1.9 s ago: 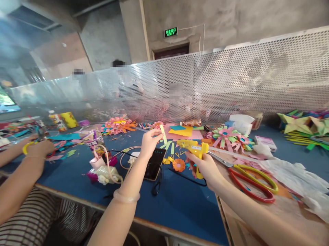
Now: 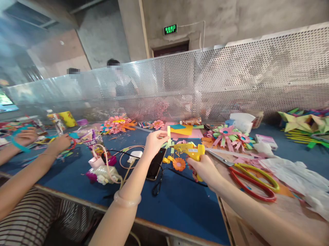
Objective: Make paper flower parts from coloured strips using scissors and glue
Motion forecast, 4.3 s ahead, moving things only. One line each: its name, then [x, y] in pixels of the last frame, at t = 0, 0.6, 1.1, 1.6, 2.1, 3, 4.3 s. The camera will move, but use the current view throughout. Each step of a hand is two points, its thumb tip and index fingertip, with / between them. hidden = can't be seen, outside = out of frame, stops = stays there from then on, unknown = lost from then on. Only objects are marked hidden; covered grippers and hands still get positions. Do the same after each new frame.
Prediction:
yellow hot glue gun: [191, 150] [191, 150] [191, 149] [191, 143] [185, 145] [184, 144] [182, 141]
left hand: [169, 137]/[169, 134] [169, 137]/[168, 133] [169, 137]/[168, 133] [163, 133]/[163, 134] stops
right hand: [186, 158]/[188, 165] [186, 158]/[189, 165] [186, 157]/[188, 165] [186, 149]/[186, 154] [182, 148]/[182, 149] [182, 153]/[184, 155] [179, 149]/[181, 150]

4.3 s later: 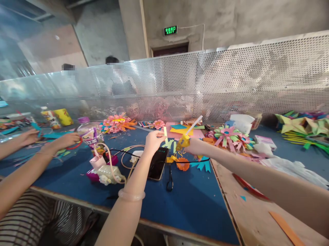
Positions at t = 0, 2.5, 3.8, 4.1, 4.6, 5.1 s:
yellow hot glue gun: [184, 141] [131, 136] stops
light green paper strip: [166, 135] [182, 132] [221, 163] [222, 161] [226, 165] [228, 164]
left hand: [165, 133]/[165, 134] [183, 133]/[182, 130] [220, 157]/[221, 157] [222, 159]/[223, 158] [222, 162]/[226, 160] [222, 164]/[229, 162]

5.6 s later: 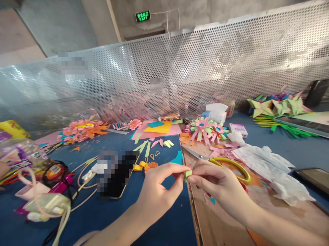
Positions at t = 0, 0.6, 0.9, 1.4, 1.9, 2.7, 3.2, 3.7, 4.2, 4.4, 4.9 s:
light green paper strip: [188, 174] [188, 173] [189, 175] [188, 175] [198, 183] [199, 190] [196, 189] [196, 188] [195, 187] [195, 186] [196, 189]
left hand: [184, 175]/[192, 171] [183, 178]/[192, 171] [186, 187]/[193, 172] [184, 180]/[193, 172] [185, 186]/[199, 179] [185, 190]/[200, 183] [185, 190]/[199, 179] [186, 190]/[198, 183] [185, 190]/[197, 181] [186, 191]/[194, 175] [189, 195]/[193, 179]
right hand: [188, 178]/[188, 184] [188, 176]/[188, 182] [189, 177]/[191, 182] [193, 180]/[193, 174] [206, 184]/[201, 181] [209, 190]/[203, 189] [209, 191]/[203, 189] [209, 191]/[205, 188] [209, 190]/[207, 188] [211, 188]/[207, 186] [213, 193]/[211, 190]

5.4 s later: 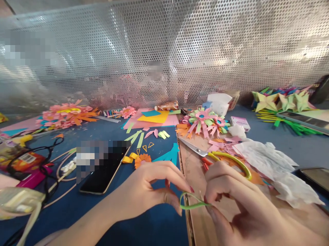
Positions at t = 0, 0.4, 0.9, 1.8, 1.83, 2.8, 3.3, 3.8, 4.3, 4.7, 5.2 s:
light green paper strip: [191, 203] [191, 207] [191, 213] [189, 192] [189, 192] [189, 186] [188, 185] [187, 182] [185, 178] [184, 180] [184, 177]
left hand: [183, 203]/[195, 195] [183, 201]/[193, 197] [182, 203]/[190, 200] [187, 203]/[185, 182] [187, 202]/[185, 182] [180, 192]/[190, 190] [179, 188]/[190, 189] [177, 187]/[187, 185] [173, 183]/[184, 180] [175, 185]/[186, 183] [175, 183]/[183, 180]
right hand: [212, 207]/[210, 205] [210, 210]/[209, 208] [210, 218]/[211, 218] [207, 200]/[206, 199] [207, 200]/[206, 199] [195, 187]/[197, 191] [192, 183]/[196, 189] [197, 183]/[196, 187] [200, 167]/[197, 182] [194, 175]/[195, 184] [196, 188]/[189, 166]

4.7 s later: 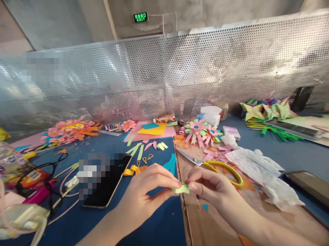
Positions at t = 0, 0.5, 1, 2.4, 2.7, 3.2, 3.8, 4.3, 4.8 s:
light green paper strip: [182, 189] [181, 185] [183, 188] [151, 149] stops
left hand: [173, 192]/[181, 189] [173, 190]/[179, 186] [177, 194]/[181, 188] [139, 145]/[139, 142] [143, 141]/[143, 139] [142, 146]/[142, 144] [141, 147]/[141, 144] [138, 150]/[141, 146] [141, 153]/[140, 152]
right hand: [188, 182]/[190, 190] [190, 193]/[184, 174] [187, 204]/[183, 168] [186, 183]/[183, 185] [185, 183]/[183, 186] [185, 183]/[183, 186] [184, 184]/[182, 186] [185, 183]/[182, 185] [185, 181]/[183, 184]

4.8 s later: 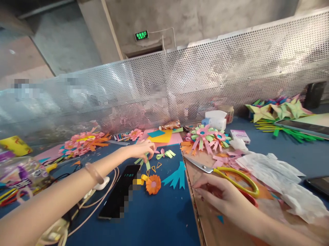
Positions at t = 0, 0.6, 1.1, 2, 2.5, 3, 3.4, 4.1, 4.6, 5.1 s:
light green paper strip: [148, 164] [148, 164] [148, 164] [148, 164] [148, 164] [145, 166] [146, 155] [189, 186] [196, 193] [198, 183]
left hand: [150, 161]/[149, 161] [143, 162]/[149, 162] [145, 162]/[149, 163] [143, 155]/[146, 156] [147, 152]/[148, 151] [145, 149]/[145, 149] [151, 145]/[154, 148] [189, 174]/[187, 173] [199, 182]/[195, 179] [196, 185]/[202, 177]
right hand: [197, 189]/[195, 193] [197, 192]/[195, 194] [198, 189]/[196, 193] [183, 178]/[176, 177] [146, 158]/[147, 154] [143, 156]/[143, 153] [150, 150]/[154, 152] [205, 194]/[197, 191] [208, 206]/[200, 205] [203, 190]/[205, 192]

